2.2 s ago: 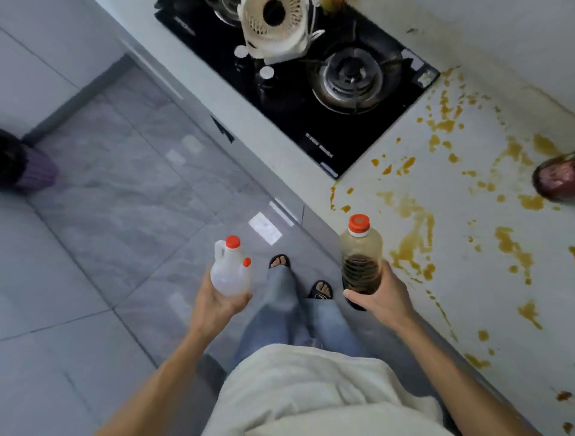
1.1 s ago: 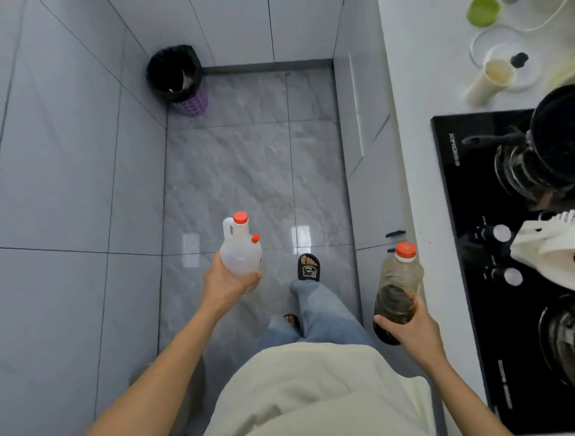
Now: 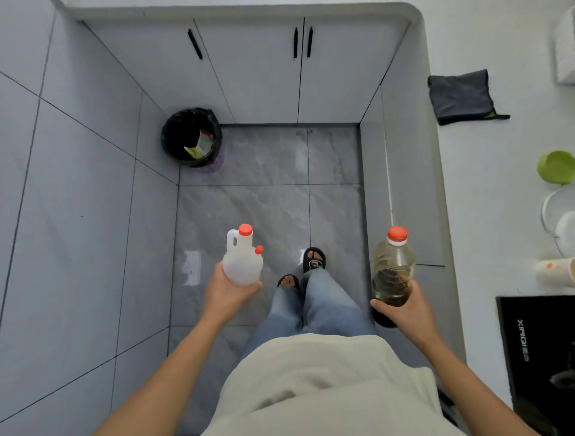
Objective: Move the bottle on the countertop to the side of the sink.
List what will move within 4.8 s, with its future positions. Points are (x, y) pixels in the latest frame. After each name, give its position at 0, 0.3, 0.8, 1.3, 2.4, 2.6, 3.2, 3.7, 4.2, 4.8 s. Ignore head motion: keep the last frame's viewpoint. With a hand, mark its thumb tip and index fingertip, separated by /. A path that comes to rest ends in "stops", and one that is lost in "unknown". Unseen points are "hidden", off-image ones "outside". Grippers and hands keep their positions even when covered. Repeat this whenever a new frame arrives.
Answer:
small white jug with red caps: (243, 257) (253, 187) (228, 151) (227, 67) outside outside outside outside stops
clear red-capped bottle of dark sauce: (393, 274) (403, 218) (370, 71) (354, 26) outside outside outside outside stops
left hand: (258, 286)/(244, 264) (269, 216)/(250, 200) (244, 182)/(231, 174) (240, 100)/(226, 89) outside outside outside outside outside (354, 23)/(347, 26)
right hand: (372, 304)/(392, 285) (380, 251)/(402, 235) (353, 115)/(370, 101) (338, 75)/(358, 59) outside outside outside outside (433, 25)/(433, 24) (354, 102)/(352, 103)

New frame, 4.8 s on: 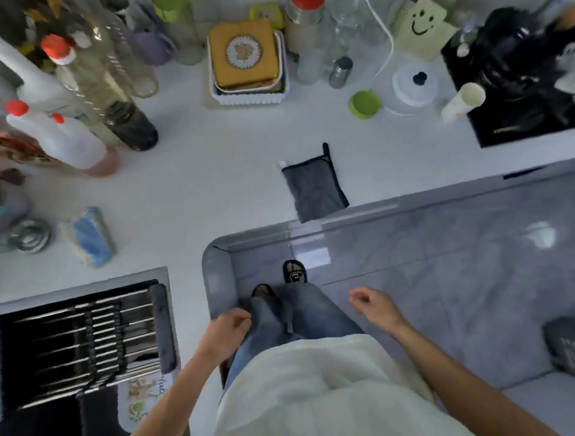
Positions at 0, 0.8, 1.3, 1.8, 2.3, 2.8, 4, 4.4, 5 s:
left hand: (244, 321)/(252, 329) (373, 273)/(374, 279) (402, 244)/(401, 252) (549, 232)/(539, 236) (564, 220)/(554, 224) outside outside outside outside
right hand: (353, 301)/(349, 302) (459, 384)/(451, 382) (530, 334)/(520, 330) (545, 365)/(533, 361) outside outside outside outside outside

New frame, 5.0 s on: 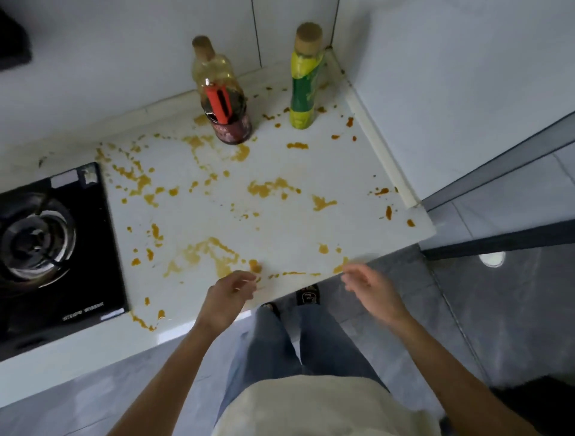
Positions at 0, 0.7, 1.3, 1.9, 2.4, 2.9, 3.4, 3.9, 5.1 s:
oil bottle with red handle and gold cap: (221, 94) (220, 96) (220, 92) (215, 180) (193, 278) (185, 403) outside outside outside
green and yellow bottle with gold cap: (305, 77) (314, 81) (318, 82) (333, 177) (358, 249) (296, 261) (180, 328) (153, 356) outside
left hand: (252, 286)/(256, 282) (245, 127)/(197, 113) (249, 112)/(207, 97) (244, 204)/(199, 181) (226, 299)/(175, 284) (225, 402)/(174, 410) outside outside outside
right hand: (346, 276)/(340, 272) (288, 114)/(325, 90) (286, 105)/(302, 88) (305, 206)/(312, 186) (335, 289)/(340, 270) (291, 310)/(286, 284) (171, 401)/(149, 381) outside/(111, 421) outside

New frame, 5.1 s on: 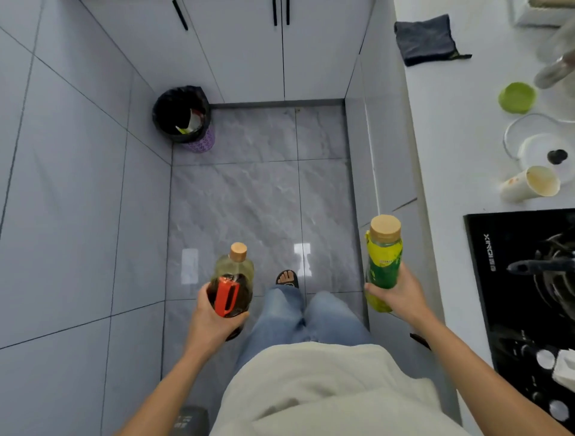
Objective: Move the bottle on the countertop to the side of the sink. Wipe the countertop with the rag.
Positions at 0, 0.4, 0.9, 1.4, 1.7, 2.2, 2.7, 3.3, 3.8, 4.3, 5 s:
oil bottle with red handle and gold cap: (231, 289) (258, 190) (249, 138) (252, 73) (285, 29) outside outside outside outside stops
green and yellow bottle with gold cap: (383, 263) (398, 237) (383, 112) (376, 55) (390, 50) outside outside outside outside stops
left hand: (250, 319)/(221, 285) (275, 211)/(248, 178) (267, 152)/(242, 126) (262, 84)/(246, 58) (292, 32)/(278, 11) outside outside outside outside outside (413, 10)/(430, 13)
right hand: (364, 287)/(377, 264) (379, 257)/(391, 241) (368, 129)/(379, 118) (359, 67)/(369, 62) (371, 65)/(383, 47) outside outside outside outside outside/(447, 17) (435, 16)/(441, 26)

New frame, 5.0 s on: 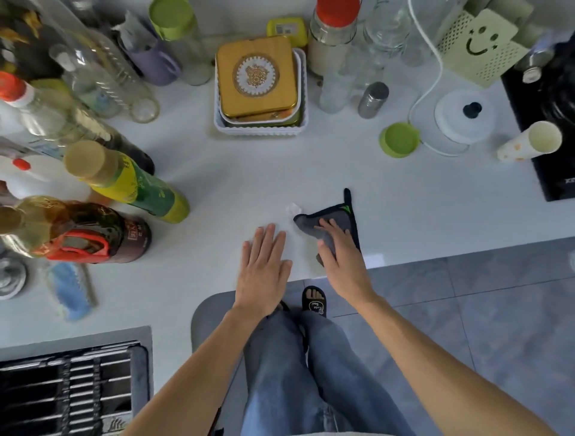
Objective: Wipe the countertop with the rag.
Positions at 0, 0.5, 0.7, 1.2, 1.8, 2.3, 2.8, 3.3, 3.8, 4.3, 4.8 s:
dark gray rag: (329, 230) (401, 315) (431, 378) outside outside outside outside outside outside outside outside
left hand: (284, 259)/(278, 233) (278, 320)/(287, 326) (294, 337)/(300, 336) (425, 329)/(419, 334) (451, 309)/(459, 320) outside outside outside outside outside outside
right hand: (322, 239)/(317, 226) (419, 318)/(410, 319) (448, 390)/(441, 380) outside outside outside outside outside outside outside outside

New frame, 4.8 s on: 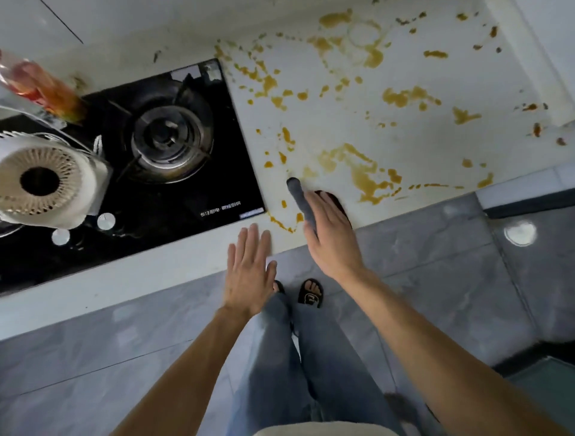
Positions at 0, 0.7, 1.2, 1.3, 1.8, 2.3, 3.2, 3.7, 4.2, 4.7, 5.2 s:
dark gray rag: (314, 207) (300, 215) (296, 185) (305, 203) (318, 186) (360, 168) (294, 166) (286, 155) (312, 134) (274, 98) (270, 112)
left hand: (271, 259)/(263, 231) (268, 271)/(261, 232) (266, 274)/(261, 232) (265, 274)/(260, 232) (266, 273)/(260, 234) (268, 270)/(260, 235) (270, 213)/(260, 189) (271, 215)/(261, 190) stops
right hand: (308, 223)/(310, 195) (276, 232)/(279, 204) (273, 197)/(274, 172) (282, 219)/(283, 193) (295, 200)/(299, 174) (334, 172)/(346, 149) (274, 180)/(270, 156) (266, 169)/(262, 147) (290, 145)/(295, 122) (254, 110)/(251, 87) (250, 127)/(243, 105)

